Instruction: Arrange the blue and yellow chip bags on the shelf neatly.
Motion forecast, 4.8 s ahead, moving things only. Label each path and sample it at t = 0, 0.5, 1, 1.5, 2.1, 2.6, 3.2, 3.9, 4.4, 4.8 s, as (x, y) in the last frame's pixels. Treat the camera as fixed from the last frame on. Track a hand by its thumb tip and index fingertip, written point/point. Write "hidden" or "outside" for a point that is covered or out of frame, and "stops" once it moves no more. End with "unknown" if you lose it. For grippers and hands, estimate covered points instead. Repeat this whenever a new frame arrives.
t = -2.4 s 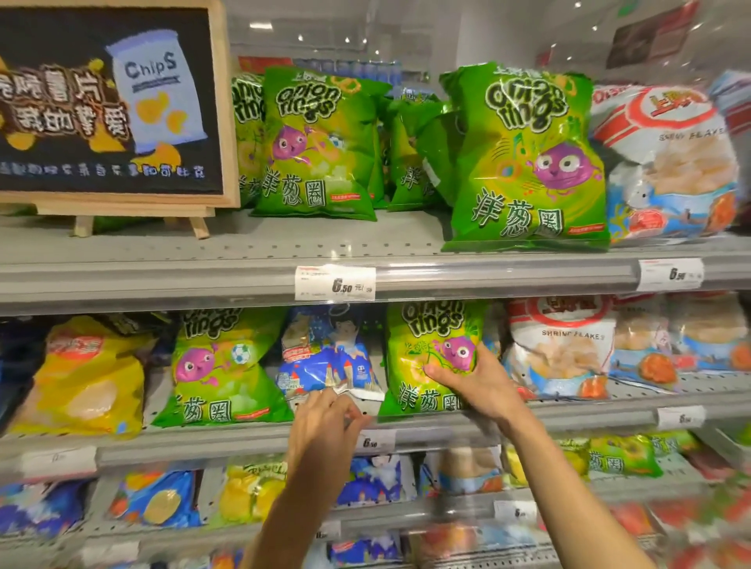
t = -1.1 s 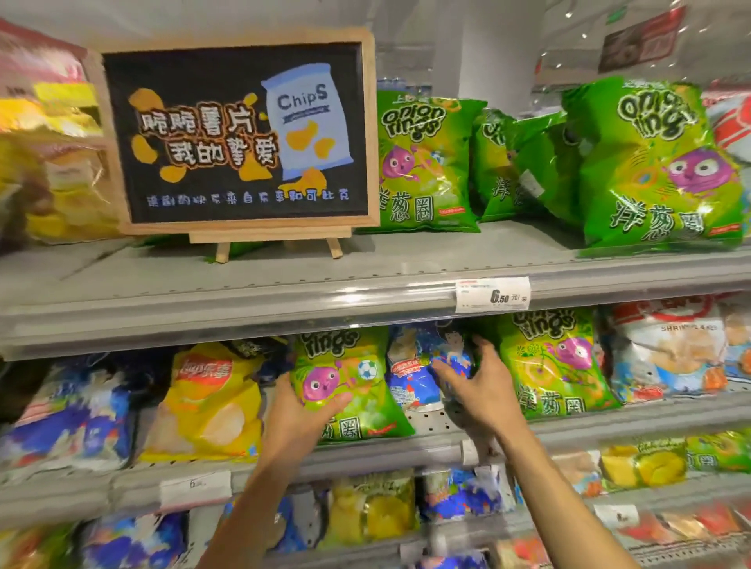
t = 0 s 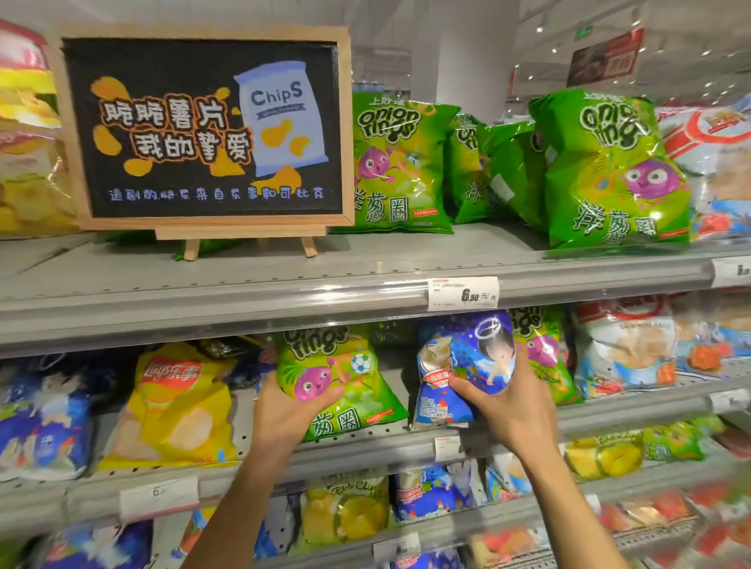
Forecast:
green onion rings bag with football: (334, 381) (418, 374) (392, 375) stops
blue Lonely God snack bag: (465, 366) (572, 393) (445, 411) (325, 389) (263, 389) (258, 397) (152, 399) stops
yellow Lay's bag with black top: (176, 402) (176, 402) (176, 402) (176, 402) (176, 402) (176, 402) (176, 402) (166, 406) (140, 408) (221, 426)
blue and white snack bag: (45, 422) (45, 422) (45, 422) (45, 422) (45, 422) (45, 422) (45, 422) (50, 419) (2, 416) (129, 409)
left hand: (344, 394)/(311, 372) (423, 391)/(394, 374) (388, 425)/(350, 381) (198, 469)/(181, 470) (175, 477)/(167, 478) (174, 471)/(166, 479) (94, 465)/(85, 461) (27, 428)/(38, 404) outside (114, 427)/(87, 382)
right hand: (447, 382)/(490, 364) (551, 439)/(577, 416) (437, 465)/(463, 419) (311, 404)/(356, 379) (266, 403)/(306, 382) (268, 414)/(311, 384) (232, 424)/(293, 403) (82, 425)/(203, 378) (88, 421)/(162, 388) (150, 458)/(248, 409)

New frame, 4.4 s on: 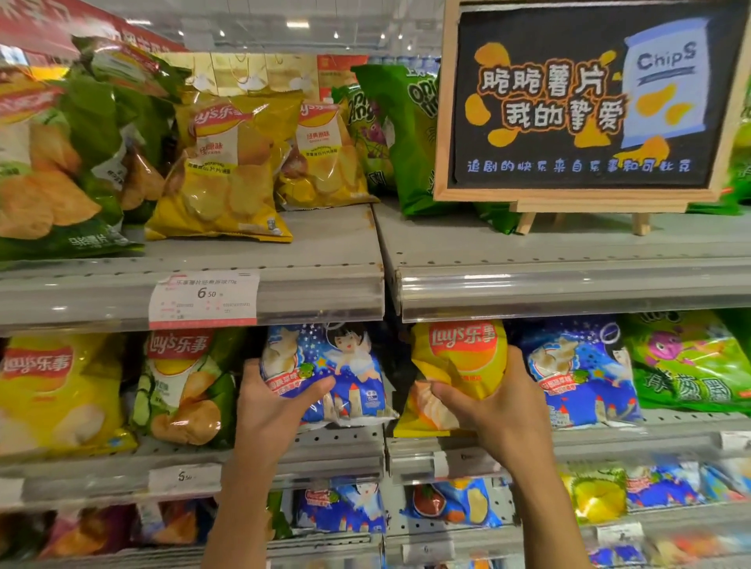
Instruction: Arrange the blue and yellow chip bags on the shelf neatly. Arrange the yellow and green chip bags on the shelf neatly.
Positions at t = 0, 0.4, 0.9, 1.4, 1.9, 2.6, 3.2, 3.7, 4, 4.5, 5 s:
yellow Lay's bag with black top: (455, 378) (578, 403) (610, 433) (400, 413) (320, 382) (315, 386) (241, 391) stops
blue and white snack bag: (326, 375) (424, 377) (449, 375) (481, 380) stops
green cucumber Lay's bag: (188, 387) (188, 387) (188, 387) (188, 387) (188, 387) (188, 387) (188, 387) (194, 382) (195, 381) (258, 395) (346, 433)
yellow Lay's bag: (61, 394) (61, 394) (61, 394) (61, 394) (61, 394) (61, 394) (61, 394) (96, 392) (94, 392) (146, 385) (250, 382)
left hand: (330, 382)/(284, 356) (435, 394)/(380, 349) (472, 405)/(413, 364) (301, 448)/(287, 431) (229, 458)/(223, 452) (227, 452)/(216, 452) outside (65, 409)/(62, 378) (58, 413)/(62, 381) (98, 405)/(107, 374) (210, 403)/(212, 376)
right hand: (428, 386)/(480, 360) (551, 428)/(592, 388) (585, 474)/(621, 420) (371, 451)/(424, 400) (296, 399)/(354, 367) (306, 412)/(371, 368) (156, 400)/(237, 370) (143, 398)/(230, 365) (163, 393)/(211, 371) (216, 422)/(272, 390) (299, 478)/(353, 439)

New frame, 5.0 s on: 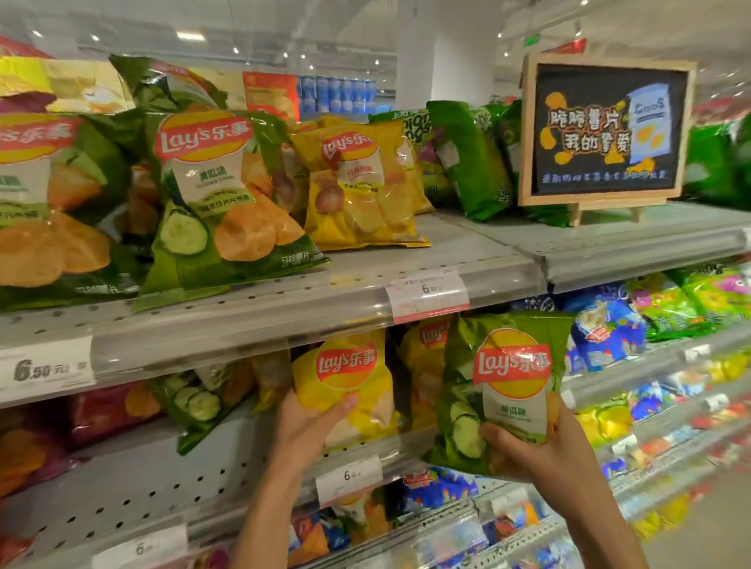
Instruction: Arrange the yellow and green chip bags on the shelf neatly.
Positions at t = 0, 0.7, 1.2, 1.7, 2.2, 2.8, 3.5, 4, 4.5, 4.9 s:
green cucumber Lay's bag: (502, 393) (291, 422) (218, 422) (219, 421) (188, 418) stops
yellow Lay's bag: (345, 387) (369, 381) stops
red Lay's bag: outside outside outside outside outside outside outside (15, 490) (143, 507) (114, 519)
left hand: (357, 403)/(335, 383) (184, 520)/(151, 510) (109, 524)/(105, 530) (92, 530)/(93, 534) outside outside outside outside outside outside
right hand: (480, 436)/(504, 397) (271, 466)/(303, 404) (189, 461)/(225, 416) (196, 468)/(244, 417) (121, 494)/(171, 438) outside/(3, 441) outside outside/(30, 459) outside/(181, 477) outside/(154, 478)

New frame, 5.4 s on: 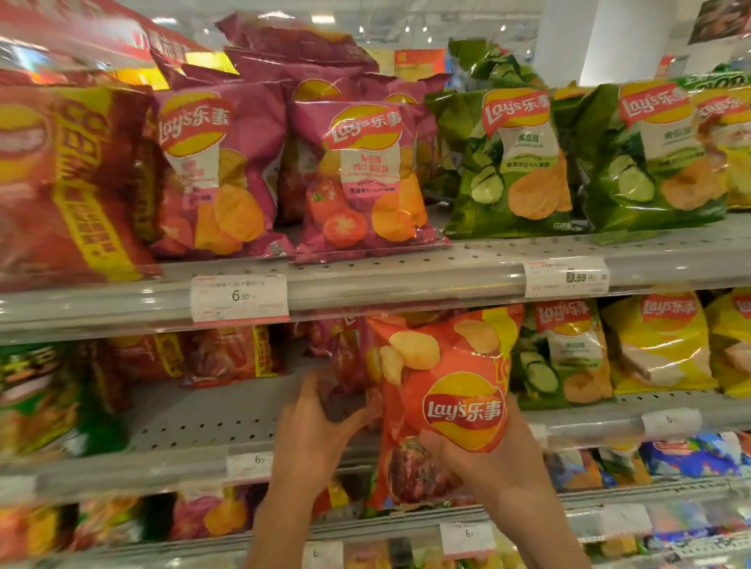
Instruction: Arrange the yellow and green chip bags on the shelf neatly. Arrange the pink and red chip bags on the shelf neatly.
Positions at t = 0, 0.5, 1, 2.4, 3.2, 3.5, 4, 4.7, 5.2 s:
red Lay's bag: (446, 405) (280, 397) (249, 383) (294, 382) stops
green potato sticks bag: (53, 401) (53, 401) (53, 401) (53, 401) (31, 405) (19, 405) (112, 416) (68, 440) outside
red Lay's bag with yellow stripe: outside outside outside outside outside outside outside (12, 403) (27, 403)
left hand: (383, 403)/(336, 374) (199, 451)/(178, 446) (172, 454)/(155, 455) outside outside outside outside outside/(6, 395) outside
right hand: (415, 445)/(462, 387) (224, 420)/(292, 378) (198, 393)/(262, 365) outside/(89, 373) outside/(68, 369) outside/(36, 376) (17, 450)/(145, 389) outside/(101, 413) outside

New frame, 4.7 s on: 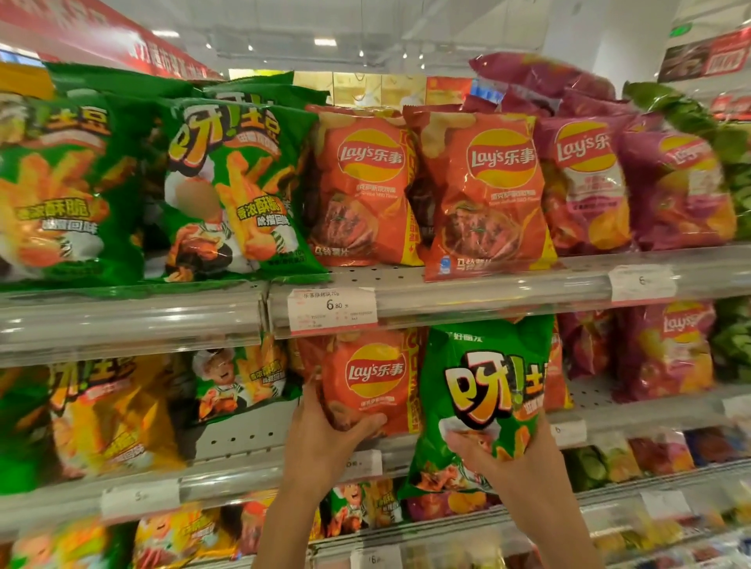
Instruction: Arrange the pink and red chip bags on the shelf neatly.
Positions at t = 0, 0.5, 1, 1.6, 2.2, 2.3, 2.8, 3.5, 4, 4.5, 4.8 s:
green potato sticks bag: (483, 405) (297, 445) (211, 409) (231, 397) (106, 416) stops
red Lay's bag with yellow stripe: (366, 382) (389, 379) stops
yellow potato sticks bag: (111, 417) (111, 417) (111, 417) (111, 417) (111, 417) (111, 417) (109, 414) (102, 413) (69, 433) (168, 469) (197, 475)
green potato sticks bag: (21, 432) (21, 432) (21, 432) (21, 432) (21, 432) (21, 432) (7, 429) (14, 428) outside (75, 407) (116, 402)
left hand: (386, 416)/(333, 379) (173, 441)/(168, 449) (160, 496)/(156, 472) (155, 485)/(155, 473) (45, 470)/(44, 473) outside outside outside outside (62, 432)/(48, 411) (109, 434)/(88, 396)
right hand: (445, 444)/(487, 384) (260, 498)/(326, 427) (172, 423)/(287, 369) (193, 409)/(285, 360) (233, 412)/(287, 387) (185, 416)/(235, 396) (32, 429)/(161, 388) (26, 421)/(135, 393) outside/(102, 420) (80, 529)/(183, 460) (102, 538)/(218, 462)

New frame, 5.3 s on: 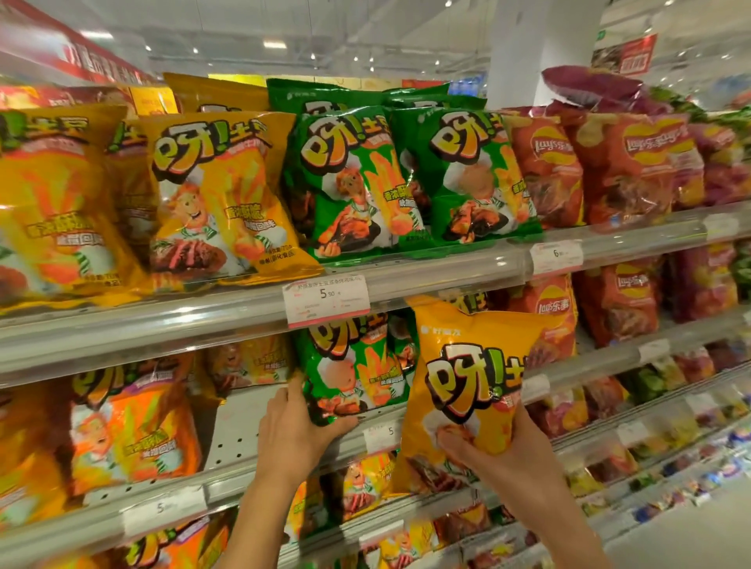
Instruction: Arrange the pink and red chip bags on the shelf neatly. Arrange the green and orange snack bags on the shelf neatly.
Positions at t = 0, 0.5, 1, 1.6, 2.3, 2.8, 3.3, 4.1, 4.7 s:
yellow potato sticks bag: (467, 397) (219, 456) (210, 407) (199, 411) (199, 416) (74, 442) stops
orange potato sticks bag: (131, 425) (131, 425) (131, 425) (131, 425) (131, 425) (131, 425) (125, 423) (91, 466) (245, 452)
yellow potato sticks bag: (29, 458) (29, 458) (29, 458) (29, 458) (29, 458) (29, 458) outside outside (119, 424)
left hand: (355, 412)/(309, 374) (155, 495)/(140, 493) (141, 507)/(126, 504) (138, 503)/(125, 506) (134, 500)/(125, 500) outside outside outside (129, 446)/(100, 413)
right hand: (442, 442)/(467, 384) (227, 498)/(275, 446) (218, 402)/(265, 376) (191, 417)/(259, 369) (223, 428)/(295, 370) (127, 447)/(163, 409) (59, 442)/(168, 386) (24, 503)/(115, 461) (156, 527)/(265, 463)

